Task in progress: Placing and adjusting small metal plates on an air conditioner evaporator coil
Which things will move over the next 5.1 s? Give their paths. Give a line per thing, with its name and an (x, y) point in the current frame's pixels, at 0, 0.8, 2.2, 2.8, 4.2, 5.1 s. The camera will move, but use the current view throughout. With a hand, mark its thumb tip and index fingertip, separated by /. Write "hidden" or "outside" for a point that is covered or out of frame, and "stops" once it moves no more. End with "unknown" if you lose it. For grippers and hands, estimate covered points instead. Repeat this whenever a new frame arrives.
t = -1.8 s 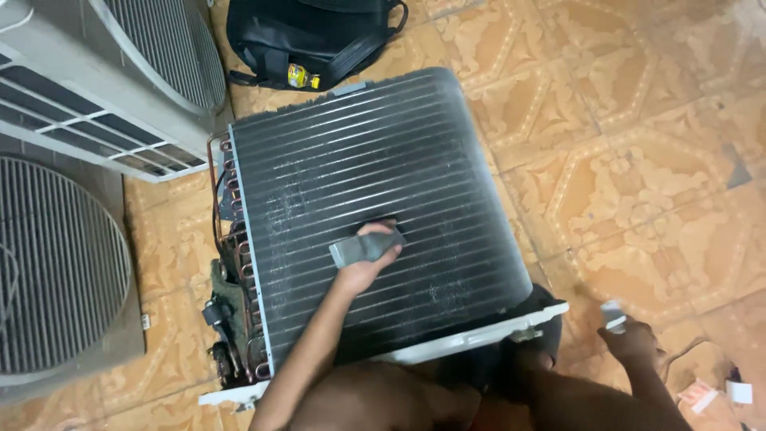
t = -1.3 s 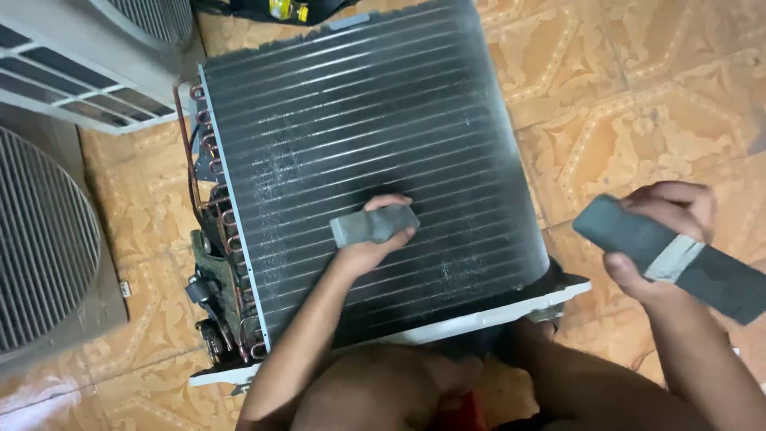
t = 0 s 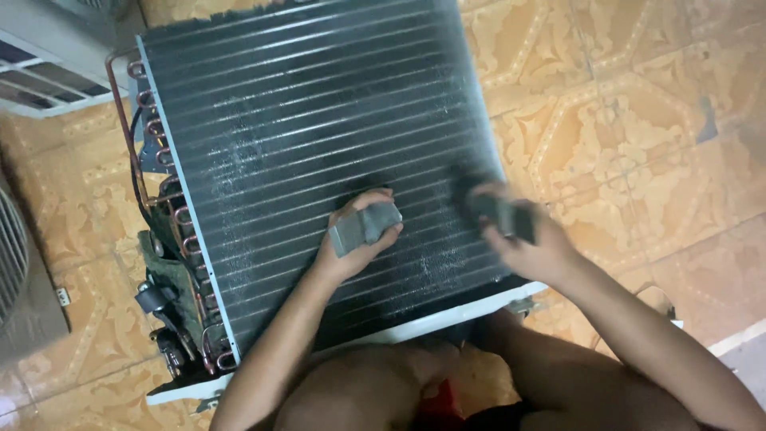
bent gray metal plate: (365, 227) (378, 242) (384, 236) stops
gray metal plate with white band: (503, 215) (506, 206) (462, 220) (459, 219) (459, 216) (448, 218)
left hand: (399, 232)/(392, 202) (412, 249)/(402, 211) (382, 231)/(386, 231) (384, 232)/(387, 230) (383, 232)/(386, 227) (387, 234)/(392, 231)
right hand: (488, 226)/(479, 199) (485, 216)/(483, 195) (472, 215)/(468, 210) (469, 214)/(463, 205) (466, 205)/(459, 194) (454, 210)/(443, 199)

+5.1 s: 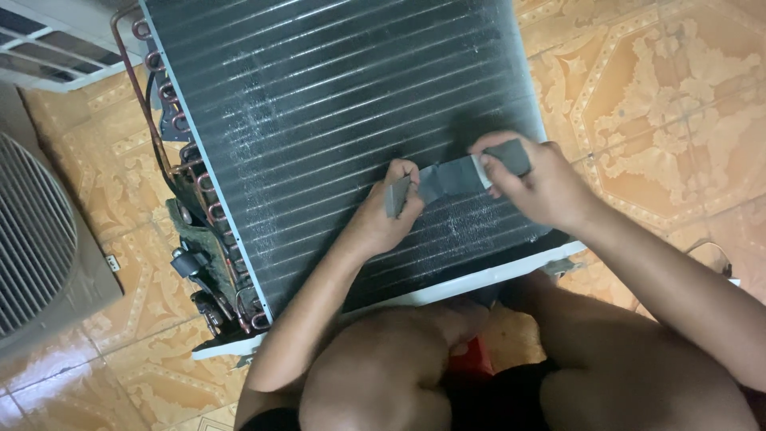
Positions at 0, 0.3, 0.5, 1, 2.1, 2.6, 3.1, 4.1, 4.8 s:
gray metal plate with white band: (480, 170) (479, 168) (490, 164) (498, 163) (505, 186) (499, 183) (489, 171) stops
right hand: (486, 161)/(474, 148) (487, 159)/(473, 145) (497, 152)/(485, 138) (506, 151)/(500, 137) (517, 178)/(507, 173) (484, 190)/(473, 164) (475, 172)/(460, 149) stops

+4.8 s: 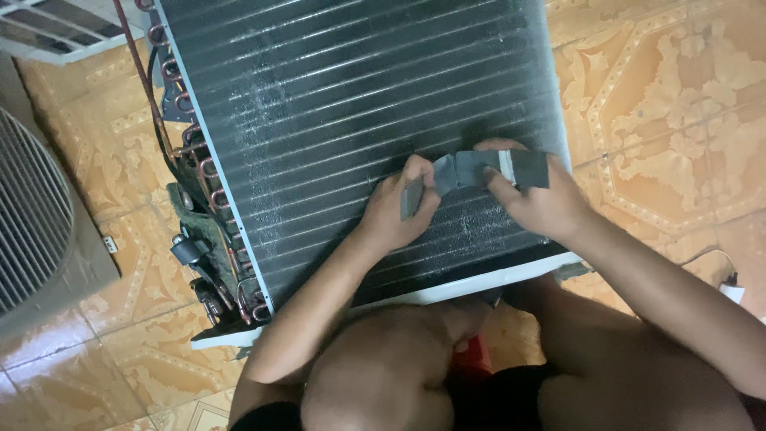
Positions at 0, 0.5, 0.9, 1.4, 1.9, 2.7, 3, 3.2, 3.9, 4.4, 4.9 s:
bent gray metal plate: (429, 187) (427, 184) (413, 182) (432, 175) (416, 156) (431, 189) (439, 184) (424, 180) (428, 207) (450, 216) (449, 216)
gray metal plate with white band: (504, 169) (514, 156) (543, 149) (564, 161) (610, 205) (605, 199) (570, 189) (566, 183) (553, 194) (542, 205) (540, 206)
left hand: (432, 191)/(429, 185) (430, 186)/(428, 180) (419, 181)/(415, 178) (442, 197)/(427, 180) (438, 182)/(419, 168) (447, 204)/(427, 182) (448, 194)/(441, 180) (434, 184)/(424, 180) (447, 213)/(432, 202) (453, 239)/(452, 207) (455, 237)/(452, 206)
right hand: (494, 168)/(477, 145) (481, 157)/(488, 194) (511, 154)/(499, 136) (544, 143)/(532, 126) (582, 190)/(567, 190) (599, 184)/(596, 185) (582, 179)/(579, 176) (594, 177)/(587, 195) (581, 185)/(574, 173) (550, 208)/(547, 190) (548, 206)/(541, 193)

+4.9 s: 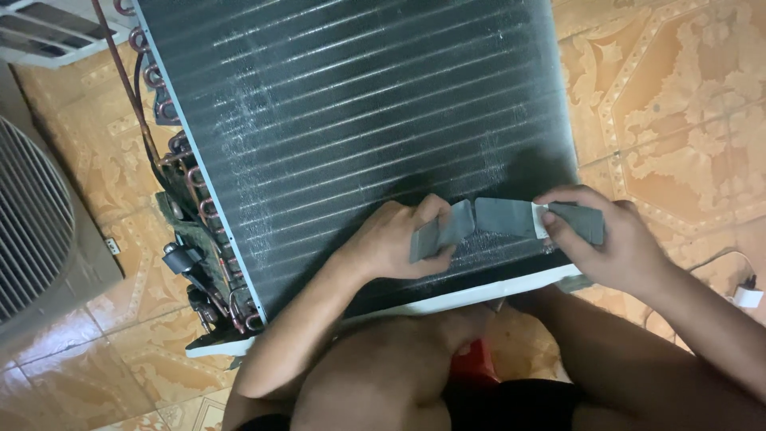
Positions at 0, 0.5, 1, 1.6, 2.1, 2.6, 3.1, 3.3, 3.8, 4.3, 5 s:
gray metal plate with white band: (539, 220) (537, 223) (536, 223) (525, 224) (526, 221) (523, 225) (520, 221) (519, 221) (521, 214) (516, 216) (532, 204)
right hand: (547, 221)/(540, 206) (547, 226)/(540, 208) (546, 225)/(540, 209) (537, 228)/(531, 209) (538, 227)/(529, 208) (536, 230)/(525, 214) (531, 226)/(520, 205) (527, 224)/(509, 203) (530, 212)/(511, 197) (524, 217)/(507, 198) (539, 197)/(516, 190)

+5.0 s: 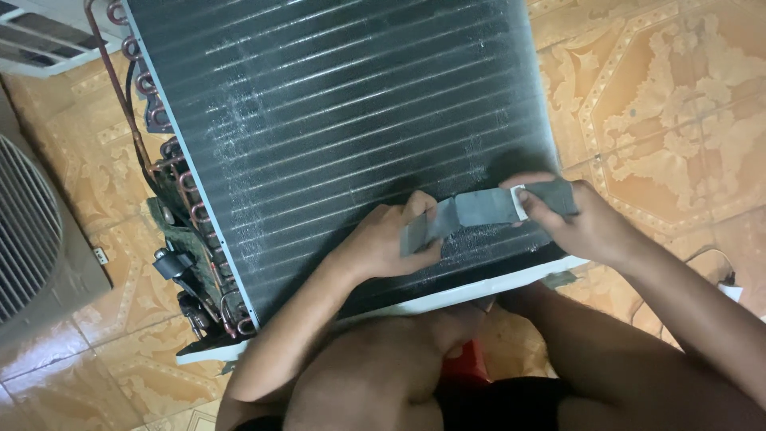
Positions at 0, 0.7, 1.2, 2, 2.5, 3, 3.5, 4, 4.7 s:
gray metal plate with white band: (517, 204) (534, 198) (514, 211) (514, 213) (514, 212) (511, 210) (504, 211) (519, 204) (521, 204)
right hand: (523, 196)/(501, 191) (539, 188)/(520, 183) (522, 201)/(503, 198) (523, 204)/(504, 198) (523, 203)/(502, 196) (521, 201)/(499, 194) (511, 204)/(490, 195) (523, 198)/(505, 187) (527, 193)/(512, 190)

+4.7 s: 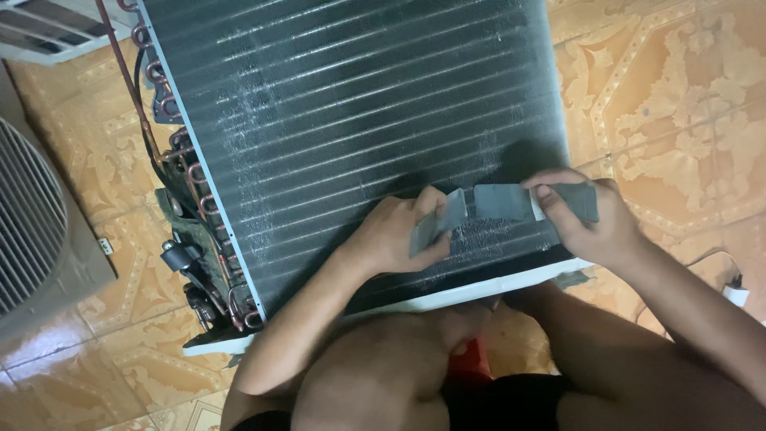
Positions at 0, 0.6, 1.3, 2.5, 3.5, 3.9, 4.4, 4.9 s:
gray metal plate with white band: (535, 202) (537, 207) (523, 213) (515, 216) stops
right hand: (542, 191)/(526, 188) (515, 211)/(504, 181) (502, 213)/(498, 187) (497, 216)/(493, 189) (498, 221)/(491, 195) stops

